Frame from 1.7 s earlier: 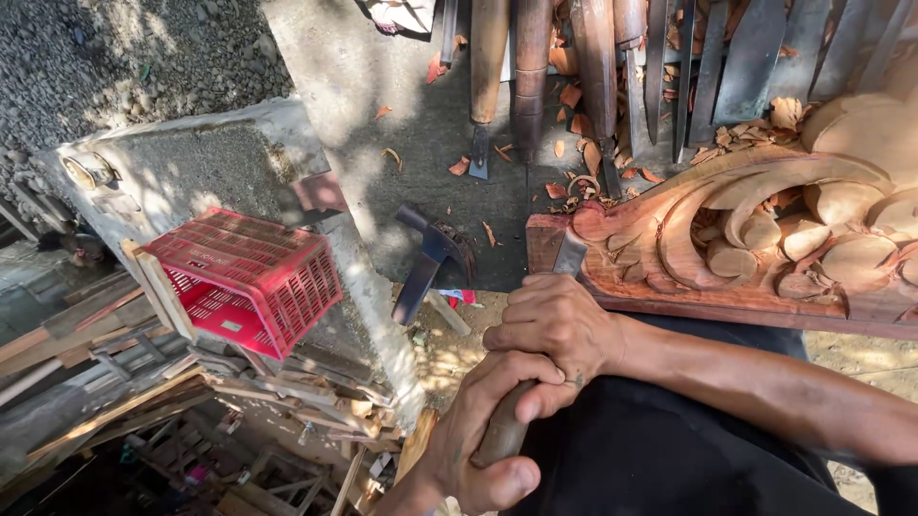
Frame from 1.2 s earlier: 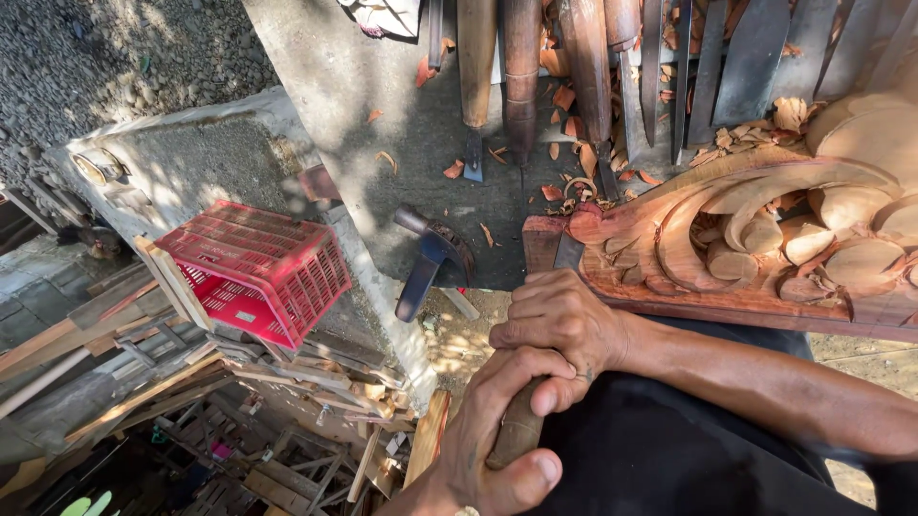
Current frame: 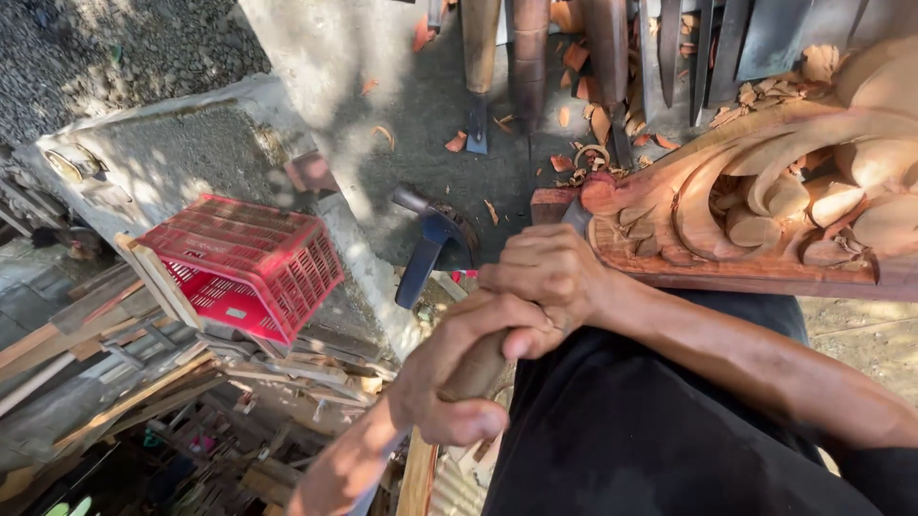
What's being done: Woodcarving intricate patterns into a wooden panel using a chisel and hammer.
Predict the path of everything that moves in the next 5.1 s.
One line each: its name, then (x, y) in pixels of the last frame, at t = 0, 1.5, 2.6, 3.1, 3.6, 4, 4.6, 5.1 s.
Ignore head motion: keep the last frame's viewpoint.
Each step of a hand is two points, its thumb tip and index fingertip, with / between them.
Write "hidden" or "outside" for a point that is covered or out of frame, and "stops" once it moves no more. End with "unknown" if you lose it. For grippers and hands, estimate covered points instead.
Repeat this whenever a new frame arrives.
claw hammer: (427, 247) (427, 247) (427, 247) (427, 247) (427, 247) (427, 247) (443, 227) (477, 354)
wide chisel with light brown handle: (519, 304) (694, 378) (808, 404) outside outside (876, 455) (687, 426) (625, 395)
left hand: (504, 420)/(532, 328) (605, 239)/(617, 210) (620, 288)/(608, 234) (769, 421)/(826, 422) (701, 342)/(681, 301) (690, 295)/(681, 279) (456, 245)/(412, 221) (506, 365)/(492, 354)
right hand: (508, 360)/(488, 281) (659, 375)/(675, 349) (851, 429)/(776, 378) outside outside outside/(821, 410) (665, 416)/(700, 414) (594, 396)/(634, 388)

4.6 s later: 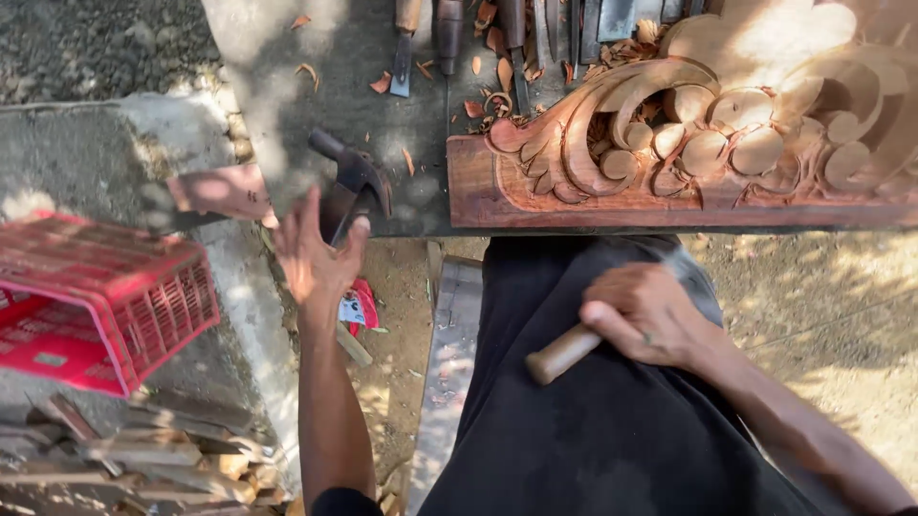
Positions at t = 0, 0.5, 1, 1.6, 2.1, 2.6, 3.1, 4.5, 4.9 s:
claw hammer: (344, 198) (393, 327) (506, 487) (433, 433) (489, 388) (493, 386) (457, 410) (439, 289) (382, 209)
wide chisel with light brown handle: (602, 324) (548, 304) (542, 306) (527, 301) (518, 294) (517, 293) (589, 276) (664, 249) outside
left hand: (360, 214)/(310, 185) (427, 323)/(410, 322) (549, 421)/(535, 418) (471, 400)/(453, 408) (507, 384)/(490, 393) (515, 386)/(501, 395) (499, 396)/(488, 395) (462, 309)/(452, 320) (413, 216)/(385, 231)
right hand: (583, 314)/(610, 317) (518, 302)/(551, 298) (516, 282)/(553, 283) (506, 303)/(530, 299) (502, 270)/(523, 284) (503, 269)/(530, 277) (555, 284)/(575, 283) (613, 239)/(623, 189) outside

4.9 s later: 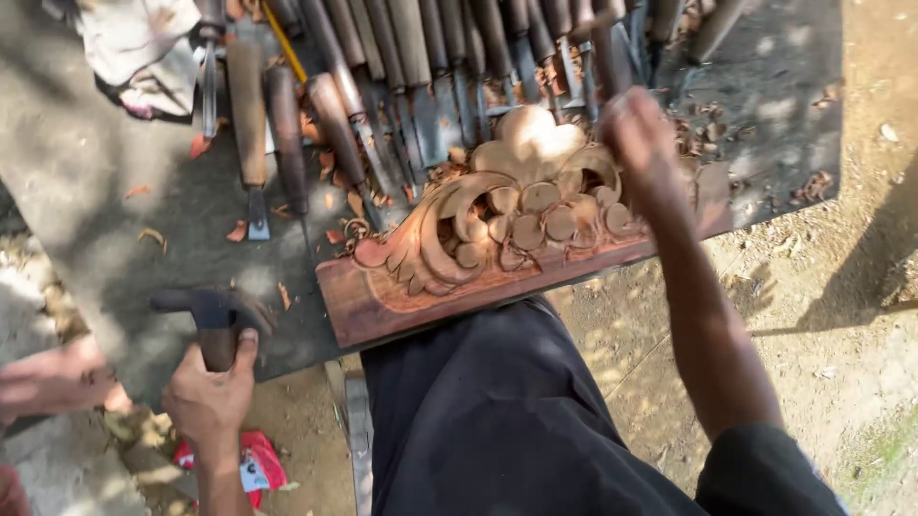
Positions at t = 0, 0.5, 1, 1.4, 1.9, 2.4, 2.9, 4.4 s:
claw hammer: (217, 337) (204, 337) (218, 344) (218, 334) (228, 336) (147, 364) (130, 330) (324, 326)
wide chisel with light brown handle: (617, 79) (694, 39) (735, 20) (735, 20) hidden hidden hidden hidden
narrow chisel with dark brown handle: (519, 50) (519, 50) (519, 50) (519, 50) (498, 116) (480, 170) (445, 257) hidden
left hand: (251, 336)/(225, 358) (239, 337)/(212, 357) (246, 346)/(222, 359) (248, 337)/(228, 355) (253, 338)/(233, 352) (396, 334)/(381, 309) (159, 336)/(120, 316) (326, 318)/(321, 288)
right hand: (625, 125)/(628, 103) (667, 28)/(688, 14) (571, 34)/(579, 6) (516, 68)/(528, 40) unknown

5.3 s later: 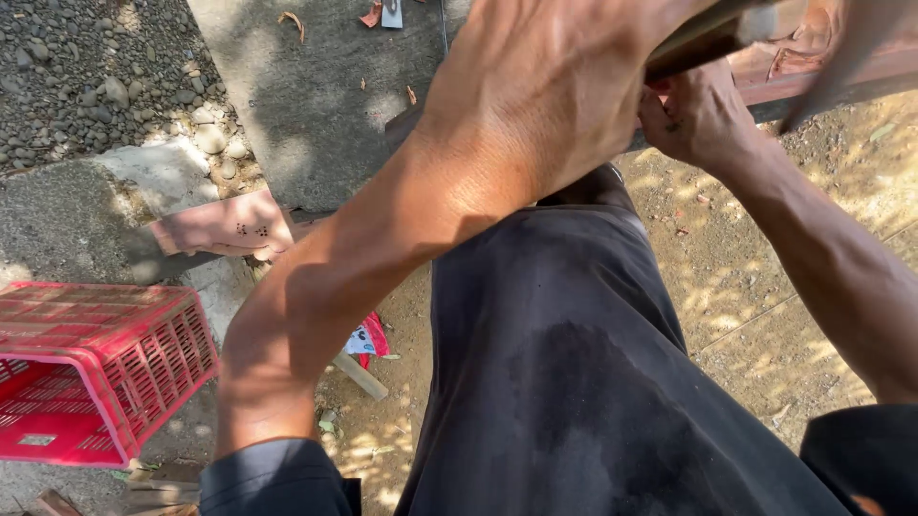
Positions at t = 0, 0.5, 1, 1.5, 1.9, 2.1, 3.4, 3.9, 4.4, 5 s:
claw hammer: (668, 41) (656, 45) (616, 48) (720, 38) (631, 38) (634, 53) (532, 70) (497, 92) (556, 76) (466, 83)
narrow chisel with dark brown handle: hidden hidden (659, 55) (630, 108) (612, 141) hidden hidden hidden hidden hidden
right hand: (634, 91)/(640, 84) (631, 113)/(630, 96) (639, 63)/(657, 35) (632, 100)/(644, 70) (577, 169)/(582, 134) (631, 70)/(654, 51) (641, 149)/(664, 125) (628, 191)/(648, 166) (569, 160)/(589, 127) (646, 145)/(663, 115)

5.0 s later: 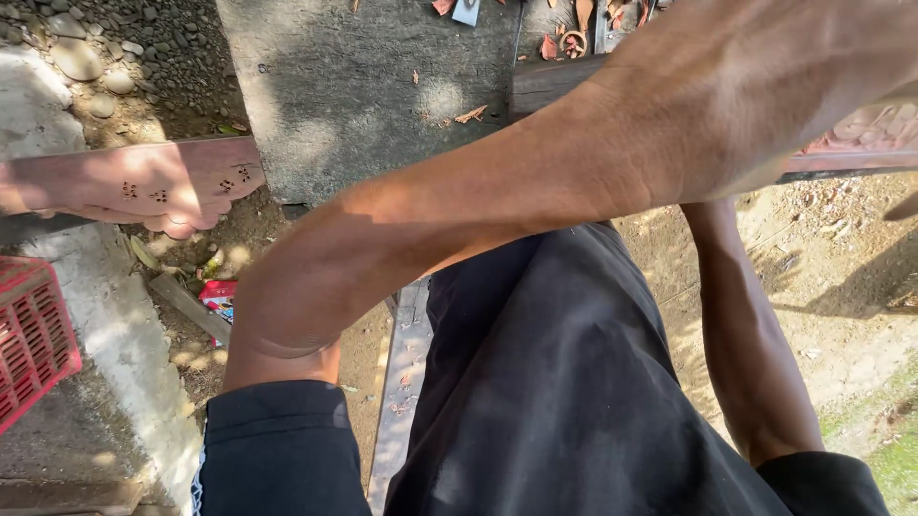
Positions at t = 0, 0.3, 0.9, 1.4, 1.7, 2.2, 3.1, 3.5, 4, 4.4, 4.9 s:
claw hammer: (588, 79) (611, 71) (677, 64) (669, 78) (696, 71) (703, 114) (632, 62) (700, 85) (422, 147) (469, 161) (469, 161)
narrow chisel with dark brown handle: hidden hidden hidden hidden hidden hidden hidden (702, 139) (900, 162) (871, 123) (895, 106)
left hand: (764, 125)/(765, 111) (768, 126)/(772, 116) (843, 121)/(857, 112) (850, 131)/(890, 113) (826, 132)/(855, 116) (827, 127)/(798, 125) (792, 93)/(831, 73) (713, 107)/(776, 54) (441, 167)/(413, 89) (701, 168)/(712, 118) (714, 88)/(689, 94)
right hand: (654, 178)/(672, 154) (655, 181)/(673, 156) (645, 236)/(661, 215) (648, 244)/(664, 224) (651, 248)/(665, 228) (640, 247)/(655, 228) (606, 180)/(625, 157) (610, 177)/(630, 155) (852, 148)/(880, 147) (881, 138)/(849, 133) (907, 110)/(855, 107)

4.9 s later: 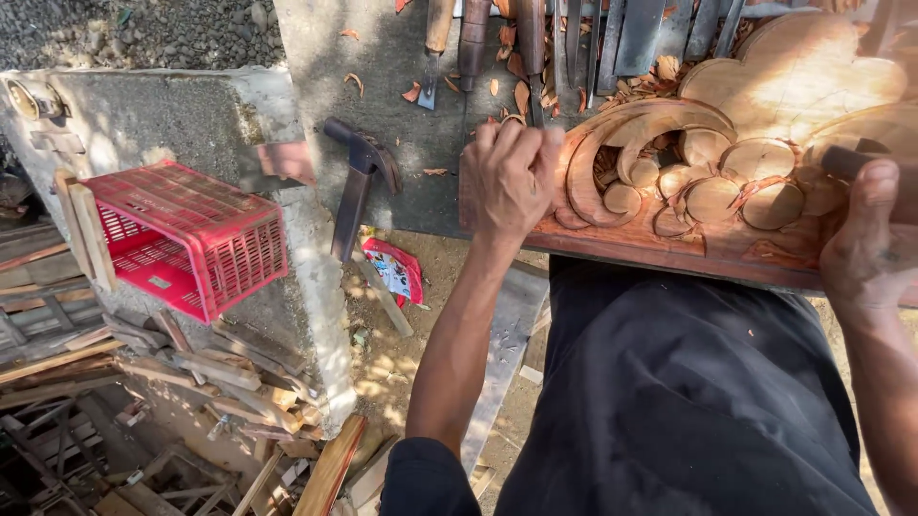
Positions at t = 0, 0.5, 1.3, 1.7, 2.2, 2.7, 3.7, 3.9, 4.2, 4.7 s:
claw hammer: (356, 186) (356, 186) (356, 186) (356, 186) (356, 186) (343, 175) (584, 52) (553, 72) (526, 72) (533, 71)
narrow chisel with dark brown handle: (882, 172) (888, 170) (889, 228) (893, 218) (907, 201) (707, 58) (659, 80) (658, 78) (675, 117) (653, 93)
left hand: (562, 142)/(546, 146) (568, 250)/(556, 205) (599, 306)/(622, 278) (623, 233)/(636, 204) (500, 158)/(496, 137) (379, 191)/(327, 151) (590, 53)/(605, 12) (566, 66)/(611, 10) (533, 75)/(557, 19) (521, 52)/(523, 24)
right hand: (881, 179)/(839, 168) (850, 165)/(845, 167) (852, 200)/(883, 208) (845, 198)/(872, 208) (773, 219)/(814, 198) (658, 132)/(682, 120) (638, 135)/(657, 113) (645, 135)/(666, 117) (654, 157)/(674, 141) (644, 139)/(671, 117)

